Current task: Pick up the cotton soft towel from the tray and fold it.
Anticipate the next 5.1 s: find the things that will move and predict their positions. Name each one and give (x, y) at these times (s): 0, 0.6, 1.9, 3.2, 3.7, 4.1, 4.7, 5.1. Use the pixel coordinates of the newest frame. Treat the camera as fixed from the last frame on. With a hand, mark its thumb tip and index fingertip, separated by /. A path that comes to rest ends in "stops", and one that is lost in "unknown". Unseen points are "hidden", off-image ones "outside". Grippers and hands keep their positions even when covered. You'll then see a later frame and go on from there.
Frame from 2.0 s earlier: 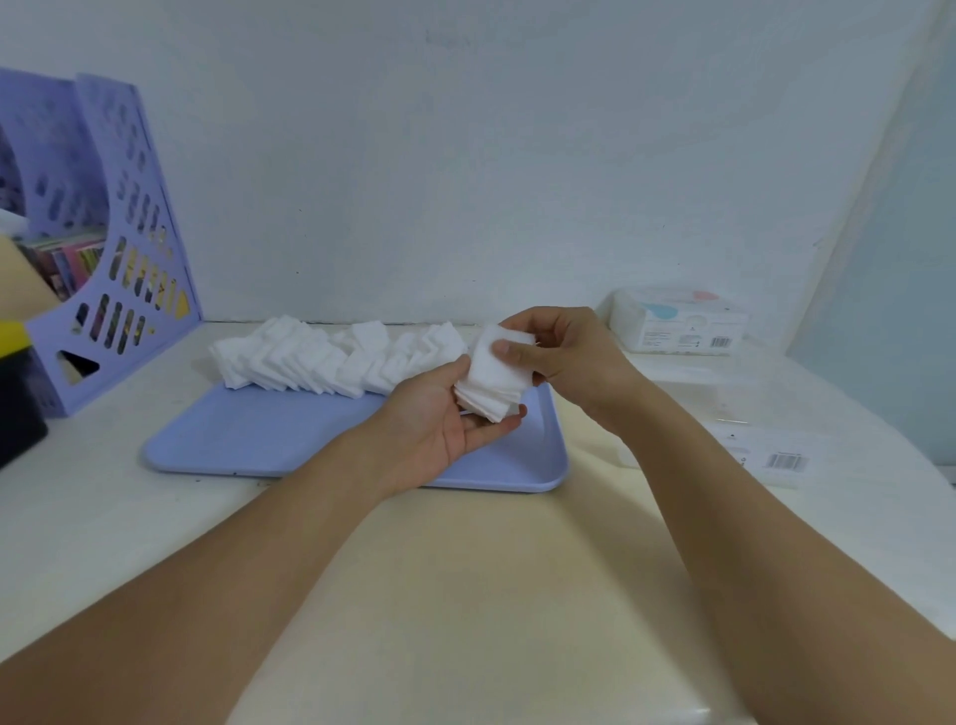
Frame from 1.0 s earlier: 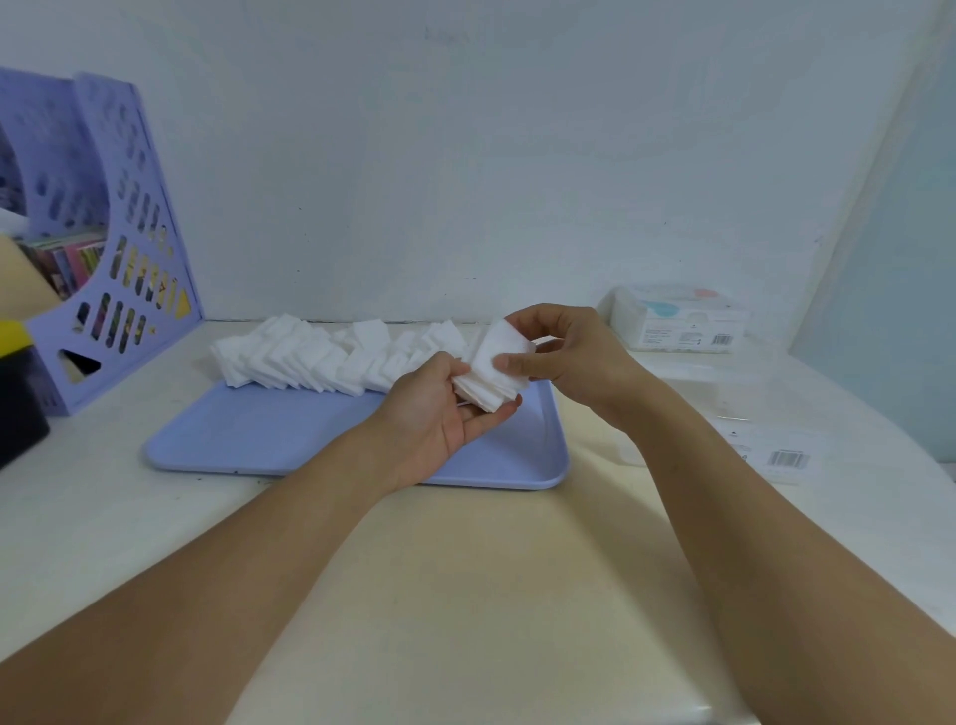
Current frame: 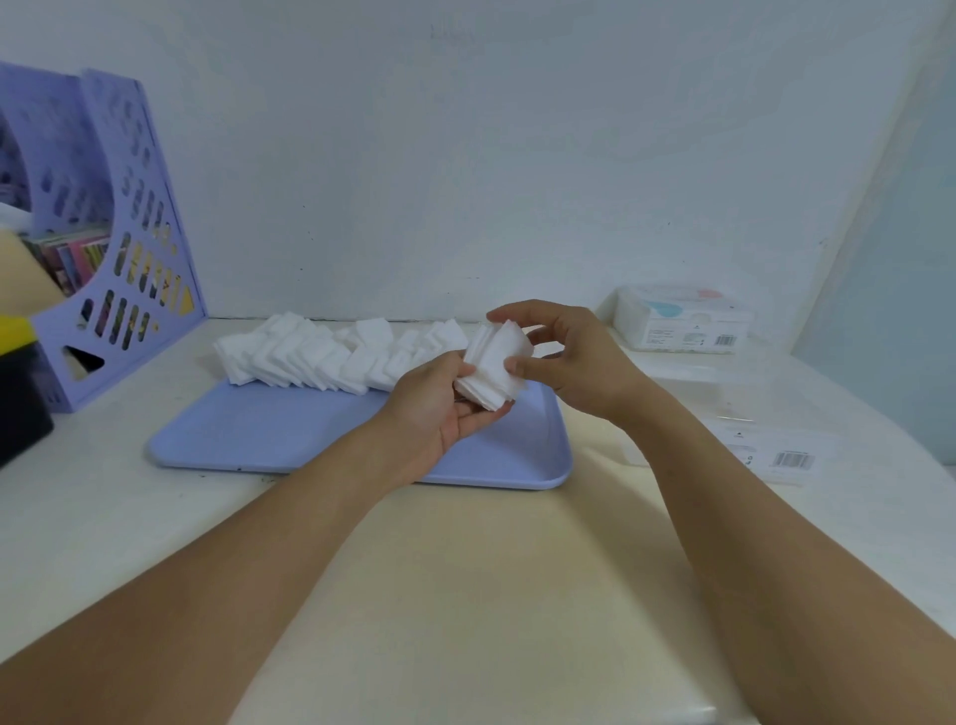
stack of white cotton towels: (493, 366) (493, 372) (506, 368) (488, 368) (497, 358) (487, 388) (478, 370) (481, 373)
left hand: (473, 373)/(489, 360) (468, 373)/(483, 361) (478, 382)/(500, 364) (483, 359)/(498, 356) (476, 370)/(496, 354) (487, 329)/(509, 349) (461, 319)/(504, 346) (471, 317)/(516, 346)
right hand: (511, 365)/(493, 322) (521, 362)/(518, 347) (518, 354)/(509, 341) (486, 340)/(482, 321) (494, 324)/(477, 307) (475, 341)/(460, 344) (467, 422)/(458, 326) (459, 435)/(456, 310)

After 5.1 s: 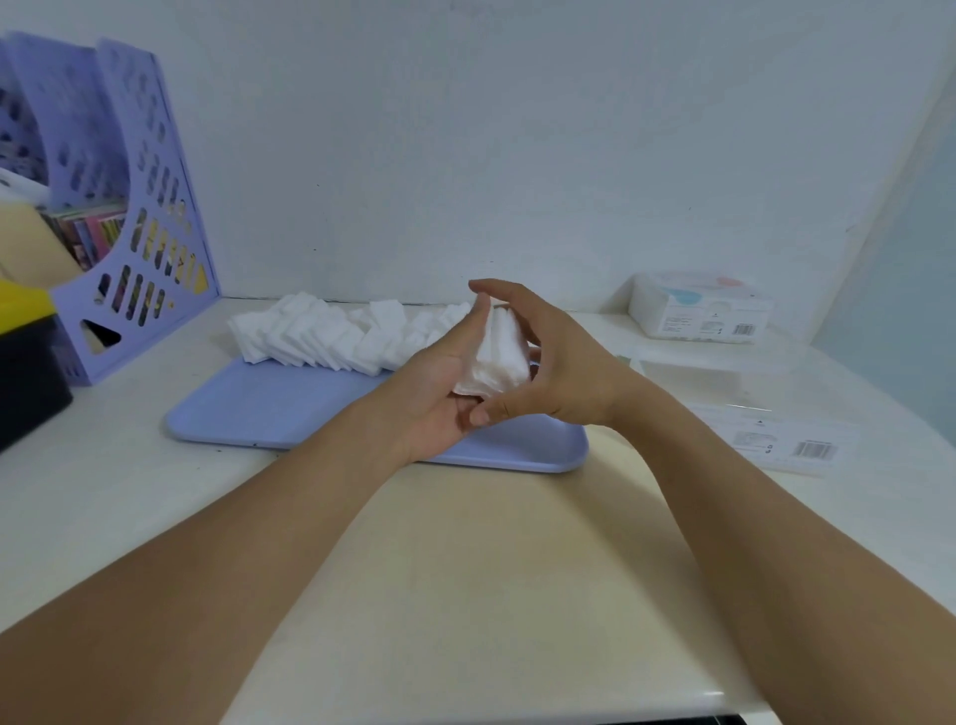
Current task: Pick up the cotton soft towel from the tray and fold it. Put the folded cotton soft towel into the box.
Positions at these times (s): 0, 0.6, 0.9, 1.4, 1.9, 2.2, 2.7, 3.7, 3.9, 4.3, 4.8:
stack of white cotton towels: (497, 354) (493, 351) (488, 356) (491, 351) (493, 359) (485, 362) (497, 376) (749, 371) (724, 370) (738, 375) (738, 375)
left hand: (489, 297)/(533, 328) (495, 309)/(524, 325) (487, 318)/(516, 327) (492, 319)/(515, 328) (511, 322)/(534, 336) (512, 332)/(525, 345) (498, 415)/(537, 368) (703, 429)/(635, 433) (672, 420)/(609, 426) (670, 430)/(632, 423) (448, 371)/(461, 337)
right hand: (474, 416)/(473, 290) (485, 371)/(480, 298) (490, 369)/(478, 309) (497, 339)/(480, 306) (460, 412)/(460, 300) (449, 410)/(453, 304) (497, 370)/(462, 334) (736, 383)/(755, 350) (711, 384)/(732, 331) (691, 367)/(735, 308) (570, 318)/(563, 305)

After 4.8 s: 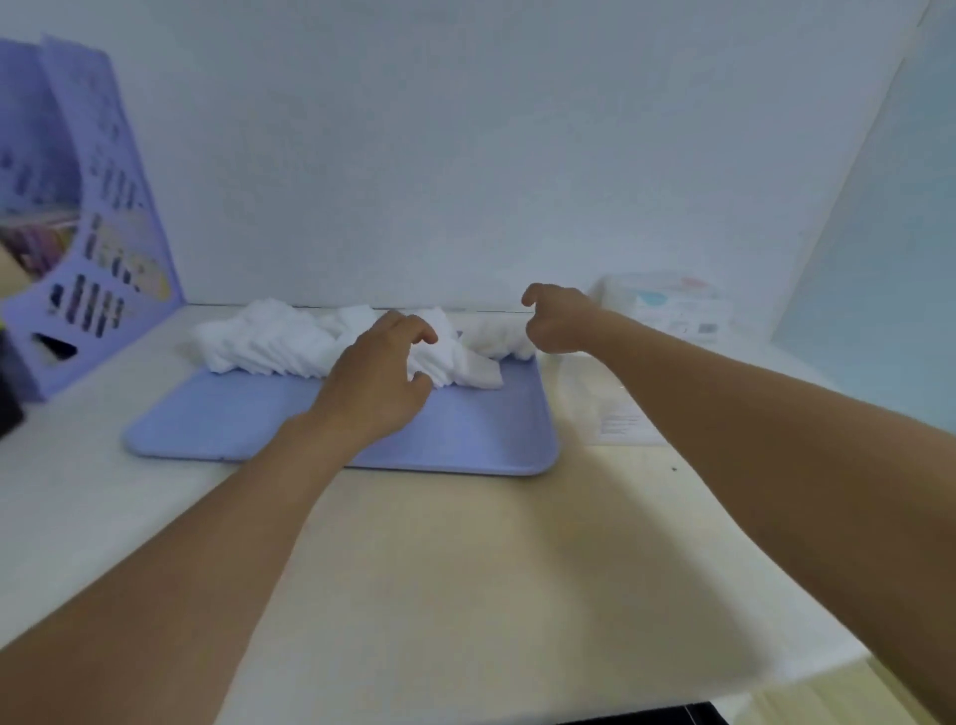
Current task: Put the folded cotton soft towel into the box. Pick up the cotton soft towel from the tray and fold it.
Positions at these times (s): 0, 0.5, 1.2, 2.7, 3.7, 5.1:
stack of white cotton towels: (456, 363) (456, 363) (420, 369) (455, 324) (466, 303) (465, 323)
left hand: (418, 379)/(431, 344) (417, 385)/(422, 338) (394, 381)/(389, 336) (433, 344)/(450, 321) (425, 332)/(420, 318) (424, 319)/(443, 317)
right hand: (538, 323)/(531, 310) (473, 336)/(485, 316) (425, 397)/(445, 381) (454, 323)/(445, 324) (477, 291)/(478, 295) (469, 322)/(459, 319)

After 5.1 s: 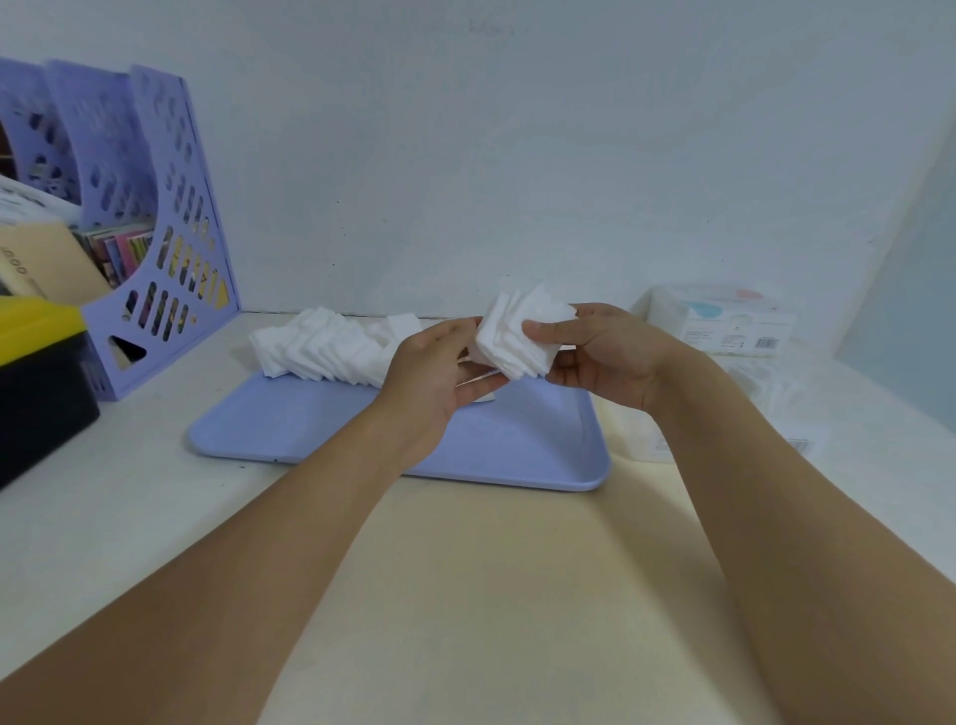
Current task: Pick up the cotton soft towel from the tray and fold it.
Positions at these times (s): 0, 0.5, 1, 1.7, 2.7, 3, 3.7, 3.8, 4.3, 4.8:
stack of white cotton towels: (520, 332) (516, 333) (522, 321) (524, 317) (508, 332) (515, 325) (508, 335) (508, 328) (510, 338) (500, 342)
left hand: (479, 327)/(497, 325) (483, 346)/(496, 346) (487, 344)/(495, 338) (483, 352)/(492, 337) (484, 342)/(494, 333) (482, 347)/(490, 338) (499, 355)/(502, 346) (491, 355)/(499, 345) (491, 349)/(501, 337) (489, 343)/(509, 332)
right hand: (524, 330)/(513, 327) (522, 332)/(518, 317) (530, 313)/(519, 303) (537, 301)/(532, 295) (524, 329)/(526, 315) (536, 309)/(535, 301) (521, 316)/(522, 314) (532, 296)/(531, 296) (521, 325)/(523, 326) (515, 263)/(495, 286)

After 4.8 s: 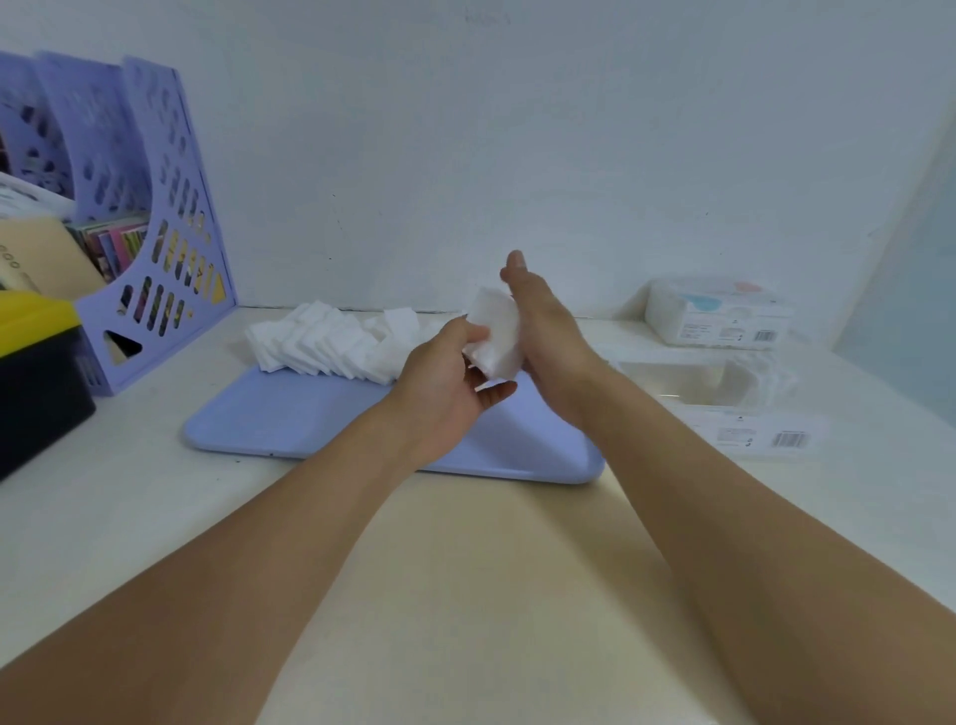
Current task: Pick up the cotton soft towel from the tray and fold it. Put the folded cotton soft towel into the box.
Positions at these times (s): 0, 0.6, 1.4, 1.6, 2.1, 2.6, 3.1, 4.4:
stack of white cotton towels: (496, 335) (541, 329) (721, 397) (717, 390) (709, 374) stops
stack of white cotton towels: hidden hidden (431, 371) (431, 371) (431, 371) (431, 371) (411, 365) (483, 328)
left hand: (485, 336)/(505, 325) (509, 330)/(504, 279) (669, 428)/(633, 434) (665, 427)/(634, 432) (654, 400)/(640, 367) (329, 354)/(349, 338) (367, 383)/(381, 355) (459, 331)/(469, 328)
right hand: (511, 255)/(491, 278) (531, 326)/(536, 323) (681, 388)/(724, 365) (666, 400)/(716, 326) (663, 348)/(704, 289) (412, 407)/(453, 376) (435, 369)/(446, 369) (486, 339)/(474, 343)

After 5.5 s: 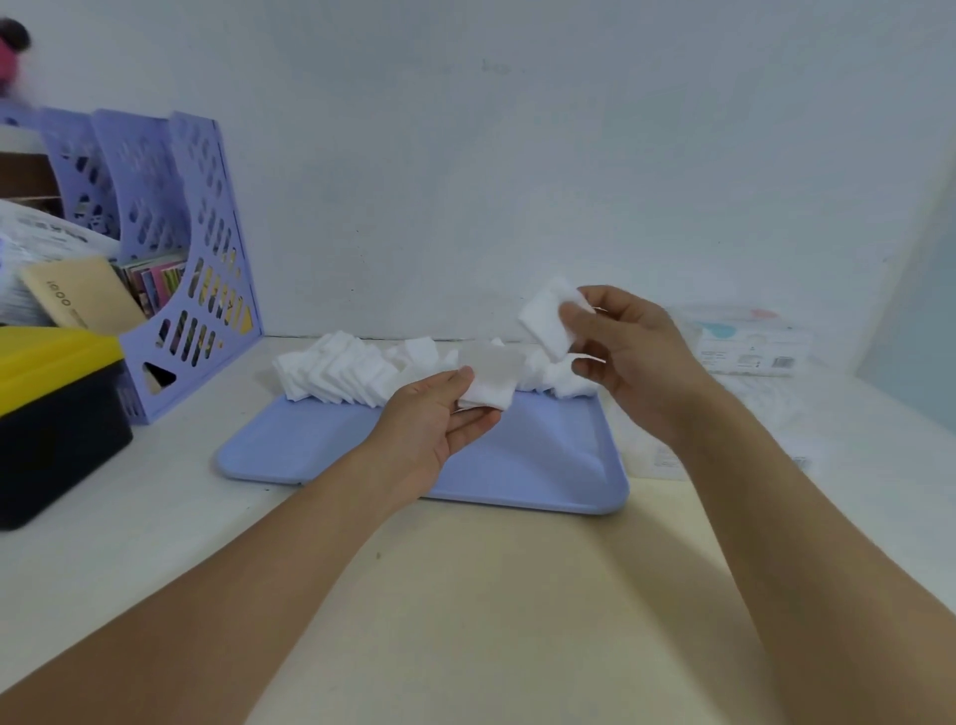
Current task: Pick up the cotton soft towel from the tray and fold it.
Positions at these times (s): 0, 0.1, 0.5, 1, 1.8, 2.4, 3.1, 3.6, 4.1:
stack of white cotton towels: (515, 351) (514, 361) (508, 379) (508, 387) (465, 362) (406, 379) (416, 363) (480, 364) (490, 355)
left hand: (474, 371)/(485, 372) (478, 372)/(489, 371) (503, 393)/(513, 379) (518, 400)/(512, 384) (375, 407)/(372, 370) (364, 400)/(364, 348) (357, 396)/(362, 372) (475, 351)/(484, 348) (480, 369)/(477, 362)
right hand: (559, 314)/(557, 311) (534, 343)/(531, 340) (518, 338)/(523, 331) (491, 342)/(493, 334) (458, 377)/(474, 372) (396, 404)/(419, 382) (410, 375)/(432, 363) (484, 360)/(471, 360) (510, 334)/(498, 338)

